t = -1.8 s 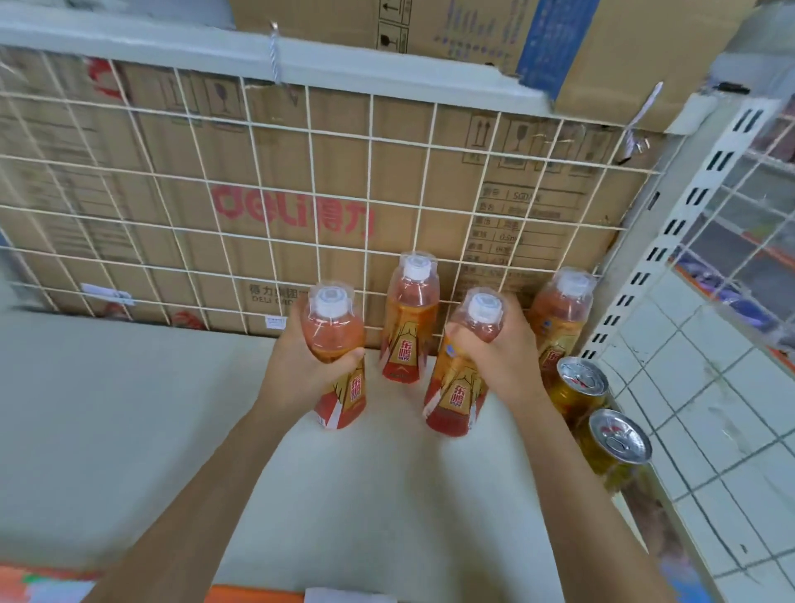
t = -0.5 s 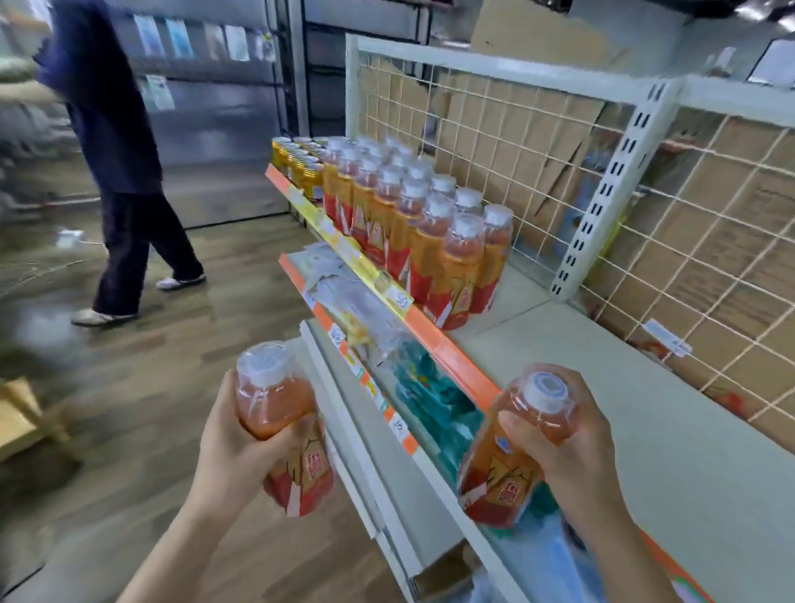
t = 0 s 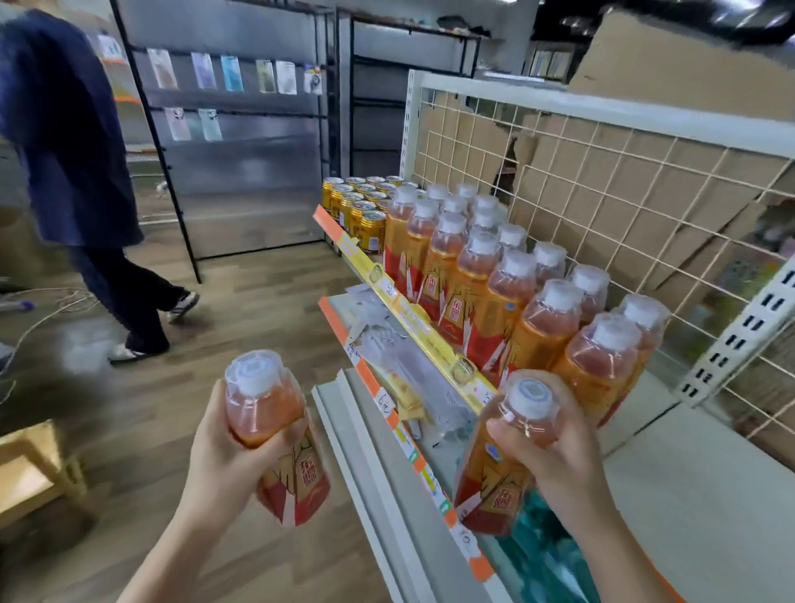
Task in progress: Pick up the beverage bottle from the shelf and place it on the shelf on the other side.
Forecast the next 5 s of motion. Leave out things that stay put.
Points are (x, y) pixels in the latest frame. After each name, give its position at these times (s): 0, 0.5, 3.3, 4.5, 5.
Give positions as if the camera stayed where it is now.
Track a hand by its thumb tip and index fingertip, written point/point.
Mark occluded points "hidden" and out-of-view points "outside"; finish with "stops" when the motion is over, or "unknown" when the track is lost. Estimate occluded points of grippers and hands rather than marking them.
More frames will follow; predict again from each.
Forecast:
orange drink bottle with white cap: (276, 438) (301, 306) (507, 223) (507, 223) hidden
orange drink bottle with white cap: (507, 456) (418, 319) (542, 242) (542, 242) hidden
left hand: (316, 425)/(275, 381) (313, 291)/(311, 265) (501, 203)/(524, 195) (370, 338)/(412, 329) outside
right hand: (487, 429)/(503, 391) (403, 296)/(431, 279) (527, 215)/(557, 204) (374, 563)/(466, 574) unknown

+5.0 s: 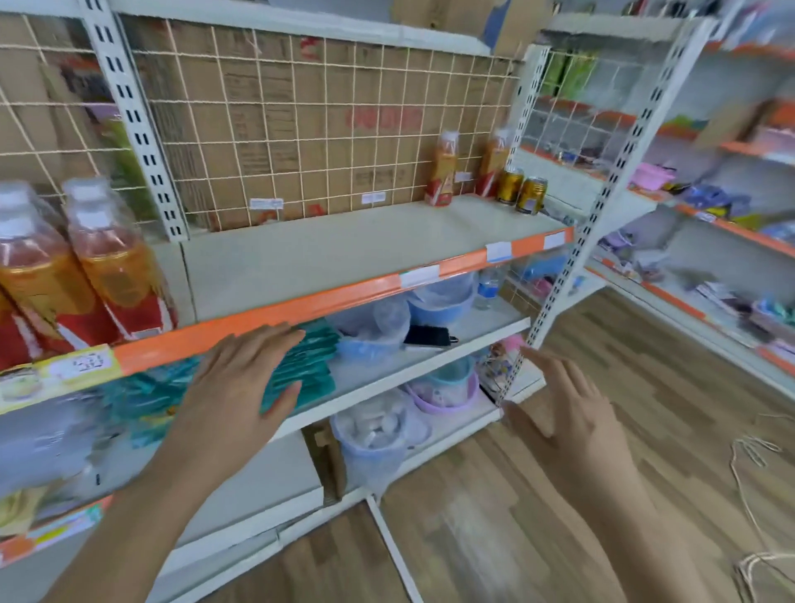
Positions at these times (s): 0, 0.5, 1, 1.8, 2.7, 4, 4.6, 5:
orange drink bottle with white cap: (442, 169) (442, 169) (442, 169) (442, 169) (437, 183) (235, 302) (104, 422) outside
orange drink bottle with white cap: (493, 163) (493, 163) (493, 163) (493, 163) (468, 175) (349, 223) (243, 252) (163, 281)
left hand: (295, 380)/(297, 339) (401, 267)/(398, 246) (426, 221)/(421, 210) (456, 159)/(440, 137) (452, 173)/(428, 152) (271, 282)/(215, 251) (140, 380)/(52, 358) (23, 391)/outside
right hand: (505, 403)/(516, 352) (566, 304)/(579, 272) (559, 248)/(570, 224) (507, 145)/(513, 127) (463, 164)/(461, 146) (344, 214)/(327, 184) (236, 243)/(197, 216) (143, 272)/(93, 238)

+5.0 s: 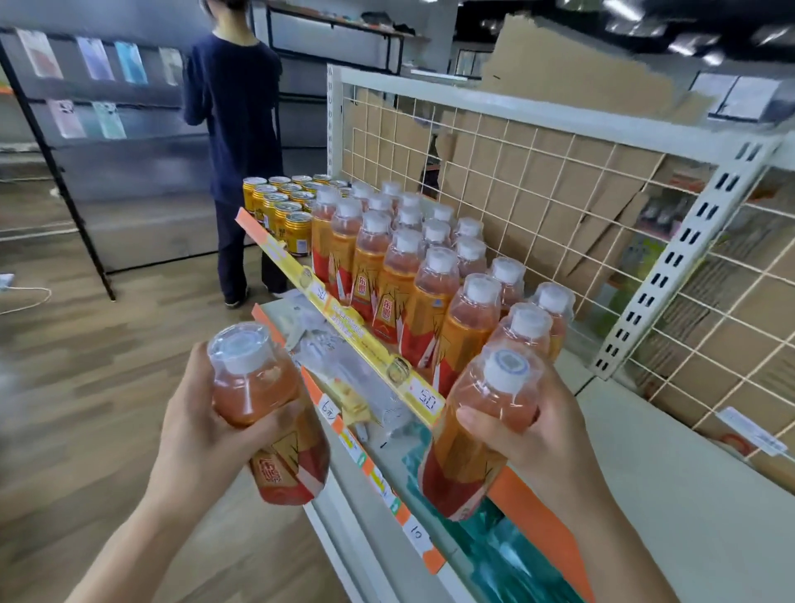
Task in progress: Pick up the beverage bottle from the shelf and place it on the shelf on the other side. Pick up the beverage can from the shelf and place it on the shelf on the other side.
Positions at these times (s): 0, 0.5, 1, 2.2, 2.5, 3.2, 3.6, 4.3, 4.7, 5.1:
orange drink bottle with white cap: (268, 414) (237, 245) (393, 134) (515, 255) (504, 263) (496, 249) (496, 249) (496, 249) hidden hidden
orange drink bottle with white cap: (479, 433) (370, 291) (470, 127) (540, 273) (539, 272) (545, 273) (545, 273) (545, 273) hidden hidden
left hand: (308, 417)/(264, 352) (269, 244)/(245, 183) (417, 109)/(405, 71) (513, 259)/(531, 237) (499, 266)/(525, 257) (495, 243)/(520, 230) (413, 233)/(447, 216) (394, 411)/(442, 389) outside unknown
right hand: (462, 418)/(478, 351) (350, 261)/(399, 219) (459, 94)/(494, 46) (510, 277)/(538, 264) (510, 278)/(539, 262) (523, 254)/(555, 251) (484, 256)/(525, 239) outside unknown

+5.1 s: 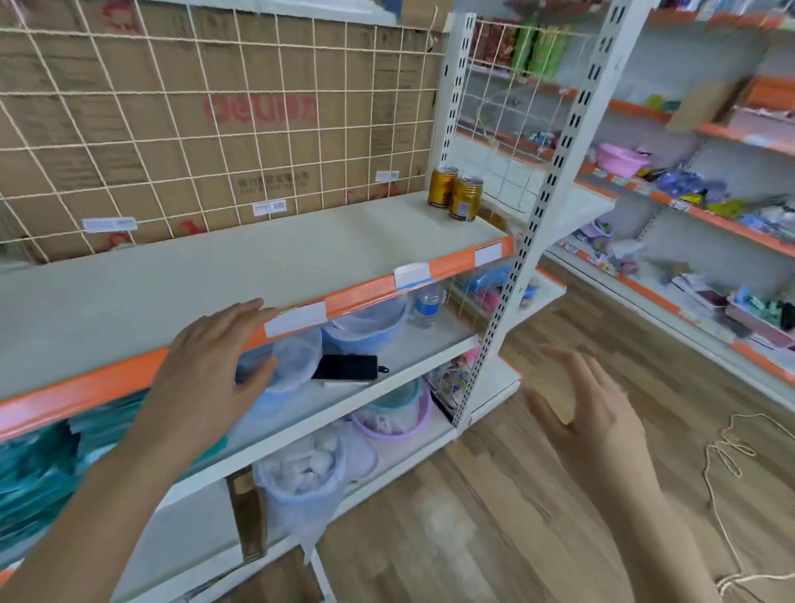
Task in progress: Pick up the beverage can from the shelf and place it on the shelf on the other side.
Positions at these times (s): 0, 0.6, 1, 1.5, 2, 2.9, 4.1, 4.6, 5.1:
gold drink can: (442, 187) (442, 187) (442, 187) (442, 187) (432, 194) (155, 433) hidden hidden hidden
gold drink can: (466, 198) (466, 198) (466, 198) (466, 198) (467, 198) (327, 269) outside hidden hidden
left hand: (271, 355)/(272, 318) (371, 218)/(364, 207) (376, 214)/(376, 192) (453, 167)/(433, 161) (447, 188)/(431, 175) (190, 389)/(114, 404) unknown
right hand: (521, 394)/(538, 357) (519, 234)/(529, 214) (500, 203)/(505, 187) (455, 196)/(471, 166) (455, 204)/(469, 181) (317, 293)/(312, 246) outside unknown

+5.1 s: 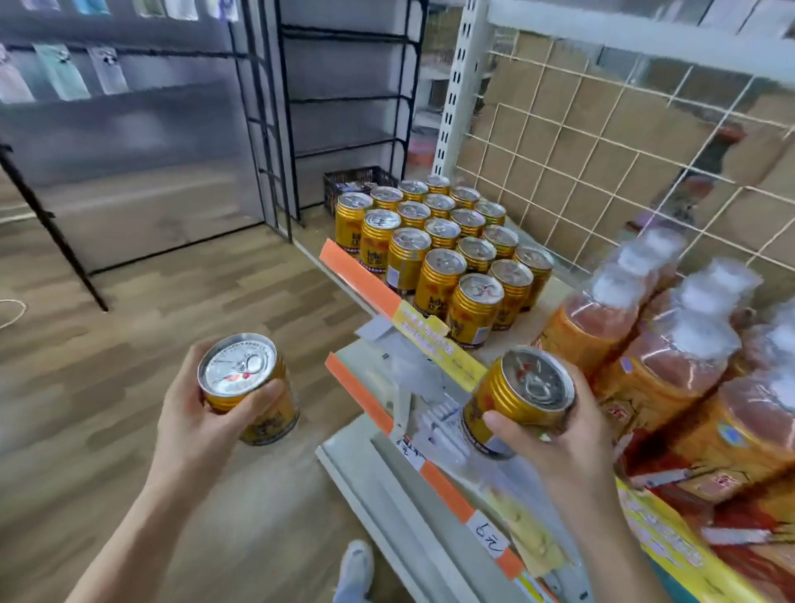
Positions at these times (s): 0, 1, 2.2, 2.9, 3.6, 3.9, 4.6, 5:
gold drink can: (248, 388) (440, 111) (517, 224) (515, 216) (513, 207) stops
gold drink can: (518, 402) (503, 159) (547, 248) (537, 231) (526, 212) stops
gold drink can: (465, 199) (465, 199) (465, 199) (465, 199) (468, 193) (469, 192) (467, 185) (465, 179)
left hand: (280, 398)/(258, 351) (465, 135)/(473, 112) (531, 223)/(545, 229) (455, 186)/(461, 179) (458, 193)/(468, 177) (457, 192)/(480, 183) (450, 192)/(475, 179) (457, 186)/(475, 178)
right hand: (473, 422)/(515, 361) (492, 161)/(535, 155) (548, 236)/(566, 247) (472, 189)/(485, 178) (460, 197)/(477, 180) (468, 201)/(477, 179) (470, 198)/(479, 179) (462, 191)/(484, 180)

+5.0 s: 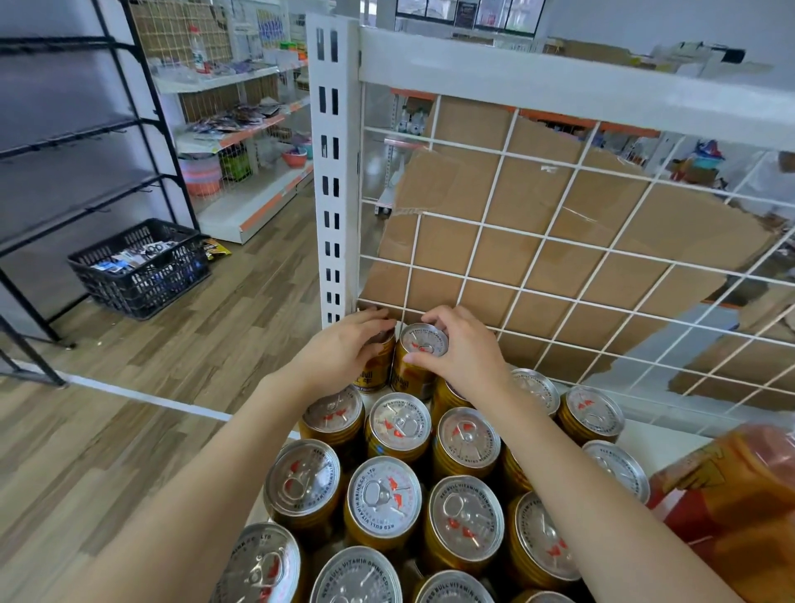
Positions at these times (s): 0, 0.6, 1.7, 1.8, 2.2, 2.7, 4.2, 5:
gold drink can: (375, 356) (373, 358) (371, 337) stops
gold drink can: (420, 357) (420, 358) (481, 364) (489, 365) stops
gold drink can: (450, 395) (450, 395) (450, 395) (466, 386) (468, 385) (475, 378) stops
left hand: (380, 338)/(398, 312) (376, 337)/(395, 314) (465, 373)/(471, 339) (475, 393)/(481, 356) (487, 402)/(487, 354) (490, 371)/(505, 345) (510, 370)/(491, 323) (471, 373)/(509, 348)
right hand: (401, 354)/(419, 315) (410, 360)/(418, 322) (499, 378)/(495, 343) (500, 401)/(497, 359) (498, 394)/(509, 352) (515, 379)/(518, 335) (512, 368)/(530, 334) (508, 369)/(533, 345)

